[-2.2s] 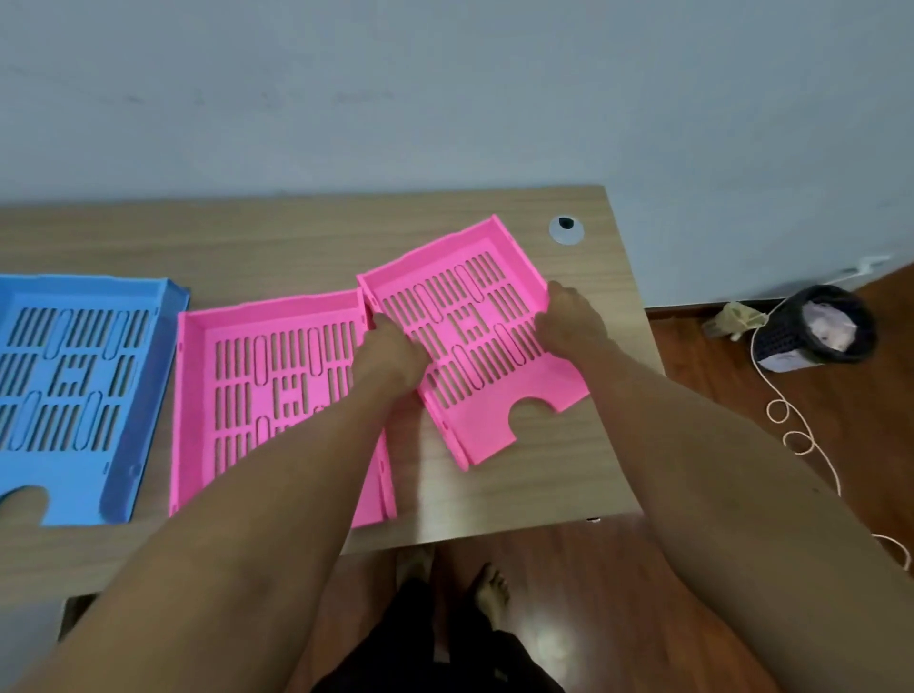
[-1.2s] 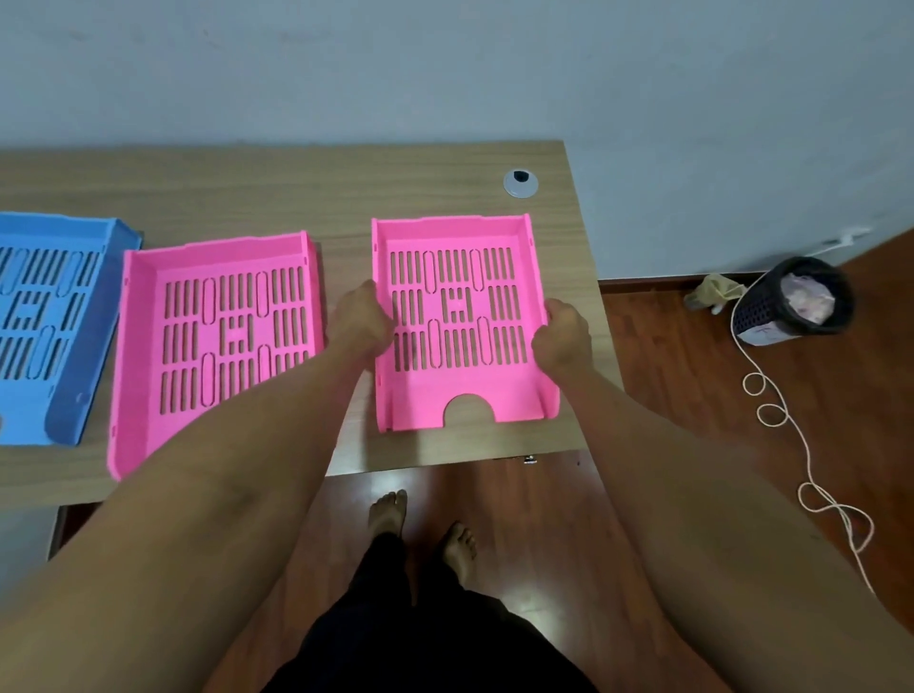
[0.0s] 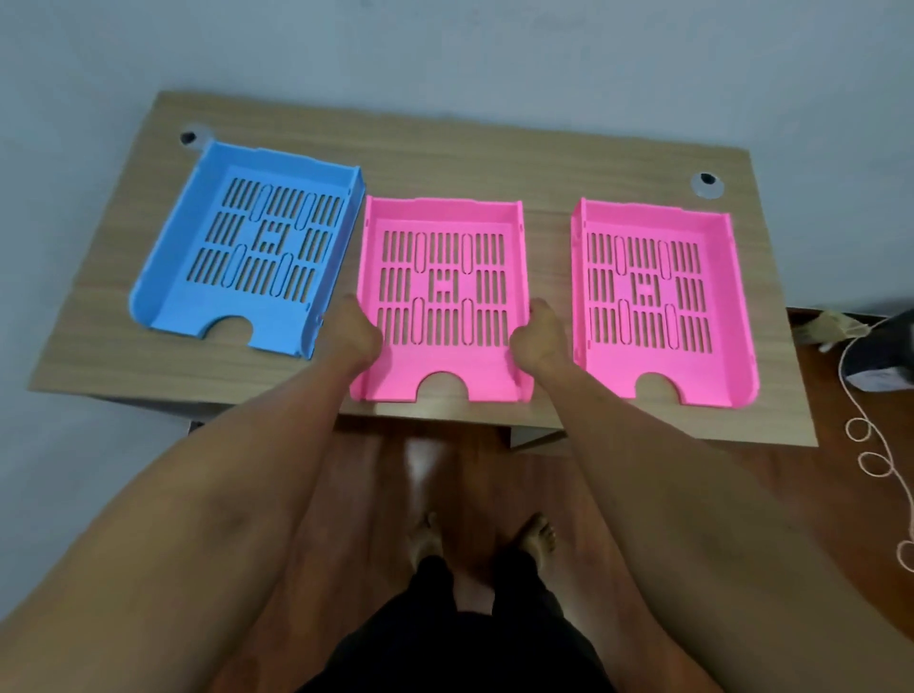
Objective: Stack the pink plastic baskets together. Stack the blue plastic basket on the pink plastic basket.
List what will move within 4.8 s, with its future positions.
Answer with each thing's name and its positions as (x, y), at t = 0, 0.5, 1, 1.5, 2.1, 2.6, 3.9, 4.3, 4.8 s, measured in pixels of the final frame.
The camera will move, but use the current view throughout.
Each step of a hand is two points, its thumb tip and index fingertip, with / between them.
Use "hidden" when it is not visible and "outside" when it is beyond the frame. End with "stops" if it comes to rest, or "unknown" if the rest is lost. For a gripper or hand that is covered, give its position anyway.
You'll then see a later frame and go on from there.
pink plastic basket: (443, 296) (516, 246) (650, 270) (655, 280) (653, 280) (665, 276) stops
blue plastic basket: (263, 244) (263, 244) (263, 244) (263, 244) (263, 244) (263, 244) (275, 257) (285, 244) (421, 176)
left hand: (362, 331)/(362, 316) (437, 266)/(430, 257) (590, 287)/(578, 277) (606, 298)/(594, 288) (600, 292)/(591, 280) (528, 256)/(507, 245) (145, 311)/(159, 304) (151, 296)/(165, 287) (276, 232)/(295, 219)
right hand: (529, 340)/(525, 312) (616, 302)/(610, 279) (764, 316)/(754, 300) (771, 320)/(754, 302) (777, 312)/(747, 311) (681, 246)/(674, 227) (332, 313)/(322, 300) (348, 300)/(337, 282) (508, 265)/(501, 235)

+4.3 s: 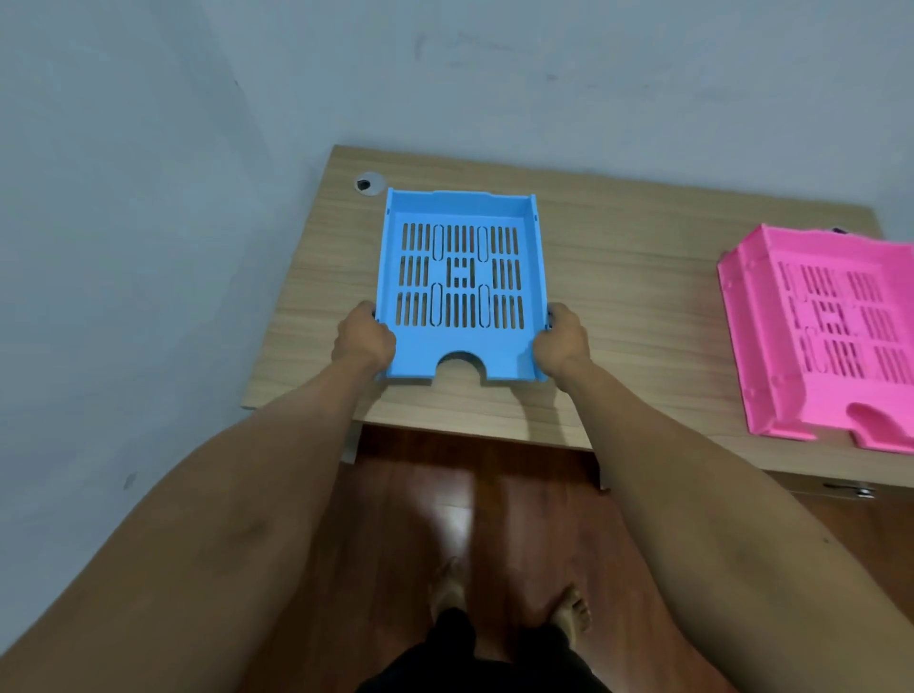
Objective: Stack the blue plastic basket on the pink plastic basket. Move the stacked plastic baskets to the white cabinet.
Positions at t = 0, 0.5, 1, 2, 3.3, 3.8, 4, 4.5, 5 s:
pink plastic basket: (748, 350) (748, 350) (748, 350) (748, 350) (841, 438) (839, 433) (811, 430) (633, 561) outside
pink plastic basket: (833, 323) (833, 323) (833, 323) (833, 323) (807, 400) (803, 385) (785, 368) (656, 467) outside
blue plastic basket: (460, 281) (617, 226) (818, 260) (851, 311) (835, 306) (835, 286) (814, 264) (639, 353) outside
left hand: (376, 325)/(381, 317) (535, 271)/(540, 260) (784, 316)/(776, 309) (842, 348)/(826, 347) (852, 323)/(829, 339) (874, 309)/(835, 323) (863, 305)/(823, 315) (731, 584)/(678, 511) unknown
right hand: (552, 335)/(535, 318) (740, 308)/(725, 280) outside outside outside outside outside outside/(830, 386) unknown

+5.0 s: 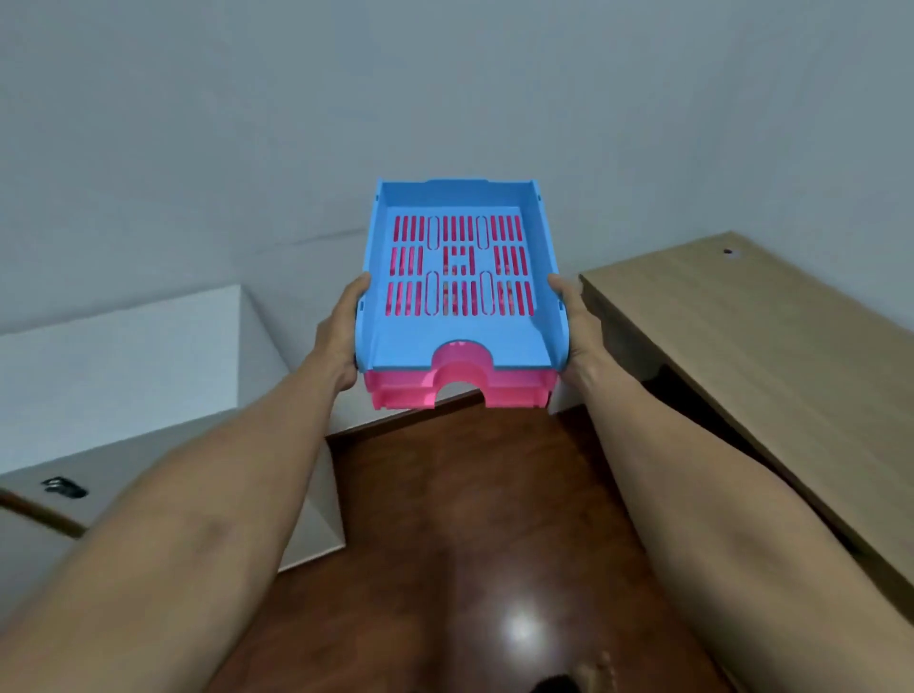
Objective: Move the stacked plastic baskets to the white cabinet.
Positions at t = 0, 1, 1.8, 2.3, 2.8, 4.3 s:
pink plastic basket: (418, 402) outside outside outside outside outside
pink plastic basket: (461, 354) outside outside outside outside outside
blue plastic basket: (460, 270) outside outside outside outside outside
left hand: (377, 279)/(394, 298) outside outside outside outside outside
right hand: (540, 280)/(524, 298) outside outside outside outside outside

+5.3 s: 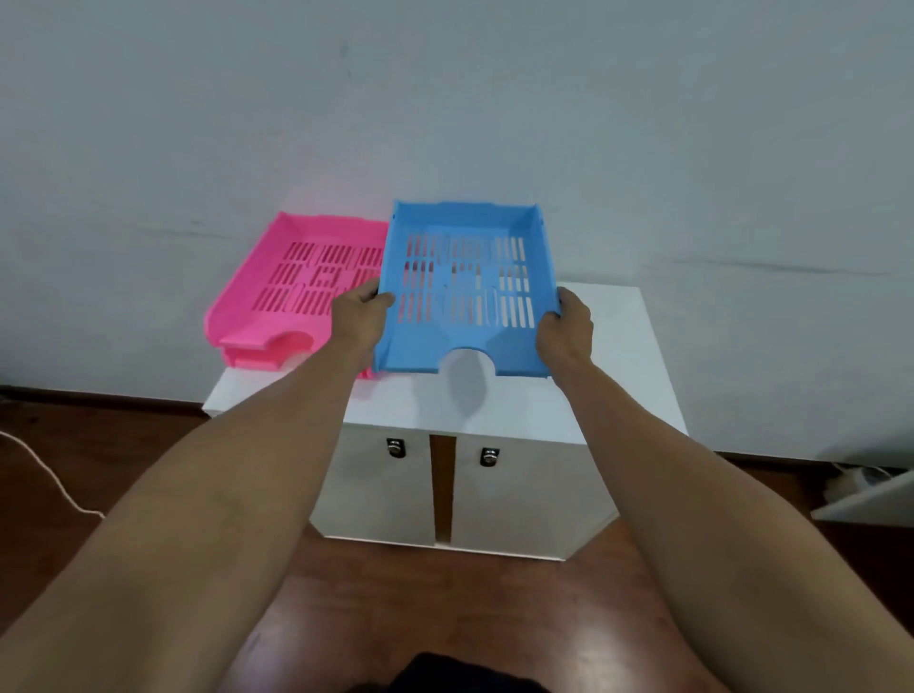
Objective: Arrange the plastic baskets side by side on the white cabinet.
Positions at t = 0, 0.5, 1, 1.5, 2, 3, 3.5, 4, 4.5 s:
pink plastic basket: (317, 283) (317, 283) (317, 283) (317, 283) (317, 283) (317, 283) (304, 279) (355, 247) (554, 256)
blue plastic basket: (466, 284) (465, 352) (452, 370) (450, 330) (450, 314) stops
left hand: (390, 303)/(390, 287) (392, 371)/(393, 355) (376, 404)/(381, 381) (374, 380)/(353, 377) (377, 359)/(364, 377) (243, 290)/(231, 279) (207, 311)/(226, 306) (254, 277)/(275, 256) (461, 301)/(474, 293)
right hand: (562, 324)/(548, 308) (556, 391)/(544, 375) (535, 411)/(523, 397) (524, 366)/(517, 354) (524, 348)/(520, 334) (379, 293)/(401, 275) (370, 323)/(369, 315) (425, 309)/(425, 286) (646, 330)/(625, 303)

